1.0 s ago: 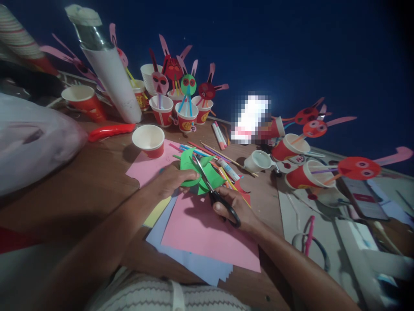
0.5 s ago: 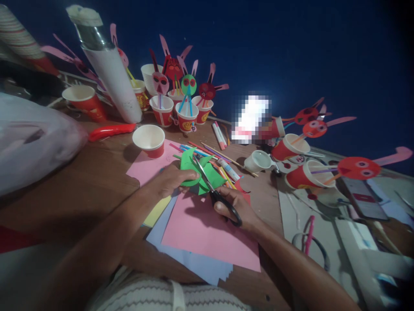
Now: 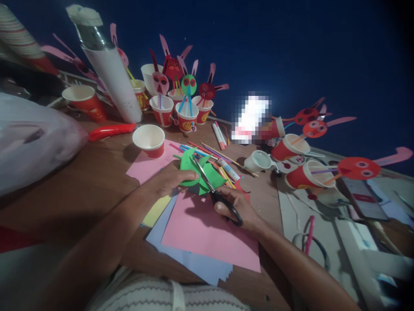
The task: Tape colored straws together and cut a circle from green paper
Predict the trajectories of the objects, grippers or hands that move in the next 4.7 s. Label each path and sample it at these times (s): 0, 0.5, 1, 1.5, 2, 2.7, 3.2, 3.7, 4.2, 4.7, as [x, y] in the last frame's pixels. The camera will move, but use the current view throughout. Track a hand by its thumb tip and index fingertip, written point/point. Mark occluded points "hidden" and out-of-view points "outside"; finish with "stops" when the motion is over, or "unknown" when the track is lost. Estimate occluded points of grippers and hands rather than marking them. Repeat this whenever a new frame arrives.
left hand: [198, 176]/[194, 177] [200, 171]/[199, 170] [199, 172]/[198, 170] [199, 172]/[196, 172] [197, 173]/[194, 172] [198, 173]/[195, 173] [199, 167]/[199, 165] [201, 172]/[203, 165] [203, 174]/[208, 166] [203, 176]/[208, 166]

